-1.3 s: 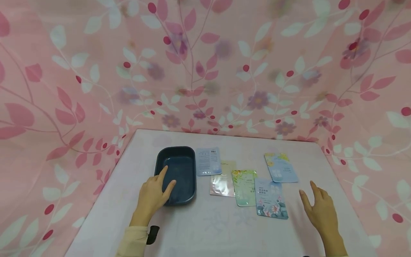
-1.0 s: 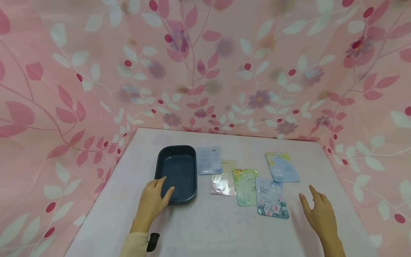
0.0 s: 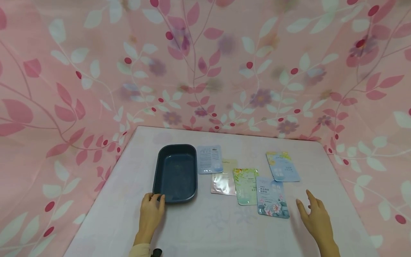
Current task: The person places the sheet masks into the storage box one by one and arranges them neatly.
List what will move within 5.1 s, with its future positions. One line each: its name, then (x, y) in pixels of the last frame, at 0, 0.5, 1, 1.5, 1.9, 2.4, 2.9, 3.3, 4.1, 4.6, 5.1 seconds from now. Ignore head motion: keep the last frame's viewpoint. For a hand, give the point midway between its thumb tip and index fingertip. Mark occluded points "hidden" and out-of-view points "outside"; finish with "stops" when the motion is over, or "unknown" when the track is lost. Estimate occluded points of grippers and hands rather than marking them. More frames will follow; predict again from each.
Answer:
blue floral sheet mask packet: (272, 198) (272, 198) (272, 198) (272, 198) (272, 198) (272, 198) (272, 198) (271, 197) (272, 197) (271, 195) (263, 181)
left hand: (160, 198) (164, 200) (166, 203) stops
right hand: (304, 198) (301, 199) (300, 201) (302, 213) (298, 218) (293, 219) (289, 220) (286, 217) (286, 214) (287, 210) (278, 195)

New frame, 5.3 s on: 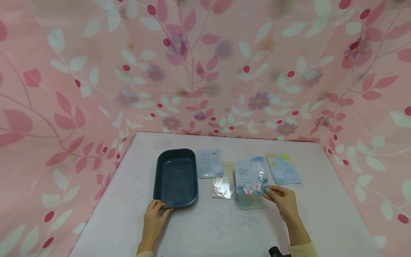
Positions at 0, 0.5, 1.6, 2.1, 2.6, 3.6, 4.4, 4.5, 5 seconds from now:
blue floral sheet mask packet: (252, 176) (229, 173) (197, 174) (187, 182) (181, 183) (178, 185) stops
right hand: (268, 190) (244, 185) (208, 183) (198, 188) (191, 188) (190, 191) (186, 189) (188, 187) (213, 188)

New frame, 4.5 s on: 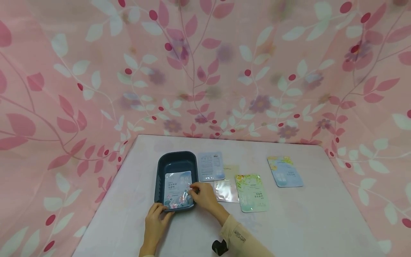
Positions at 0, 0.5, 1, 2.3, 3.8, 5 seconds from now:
green sheet mask packet: (251, 193) (251, 193) (251, 193) (251, 193) (252, 193) (256, 184)
right hand: (189, 190) (214, 190) (238, 197) (272, 207) (269, 207) (273, 197)

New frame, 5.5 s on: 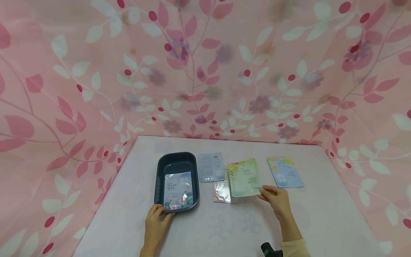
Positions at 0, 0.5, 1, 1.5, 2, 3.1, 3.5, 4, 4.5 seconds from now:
green sheet mask packet: (244, 178) (231, 176) (218, 173) (207, 174) (195, 179) (183, 183) (181, 185) (177, 189) (177, 189)
right hand: (262, 190) (247, 186) (234, 183) (221, 184) (208, 186) (191, 188) (190, 190) (188, 193) (188, 195)

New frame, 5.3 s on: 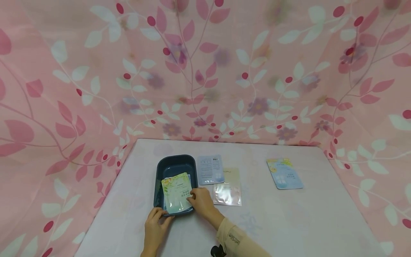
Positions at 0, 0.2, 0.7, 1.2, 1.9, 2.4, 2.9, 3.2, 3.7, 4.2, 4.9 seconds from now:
cream and pink sheet mask packet: (227, 187) (227, 187) (227, 187) (227, 187) (227, 187) (227, 187) (227, 187) (224, 188) (224, 187) (229, 188) (237, 177)
right hand: (187, 197) (188, 195) (213, 188) (235, 193) (238, 199) (236, 201) (235, 203) (235, 204) (237, 202) (243, 203) (252, 192)

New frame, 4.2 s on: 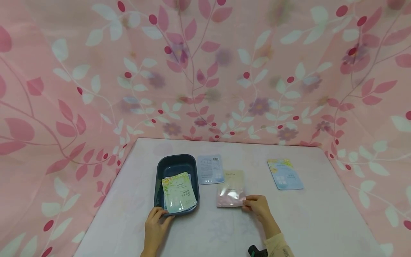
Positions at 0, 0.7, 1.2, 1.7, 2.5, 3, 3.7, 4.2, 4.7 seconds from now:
cream and pink sheet mask packet: (231, 189) (239, 178) (229, 173) (212, 173) (195, 178) (188, 183) (182, 186) (177, 189) (177, 191)
right hand: (243, 203) (252, 192) (242, 186) (225, 185) (207, 189) (200, 192) (193, 196) (189, 197) (188, 199)

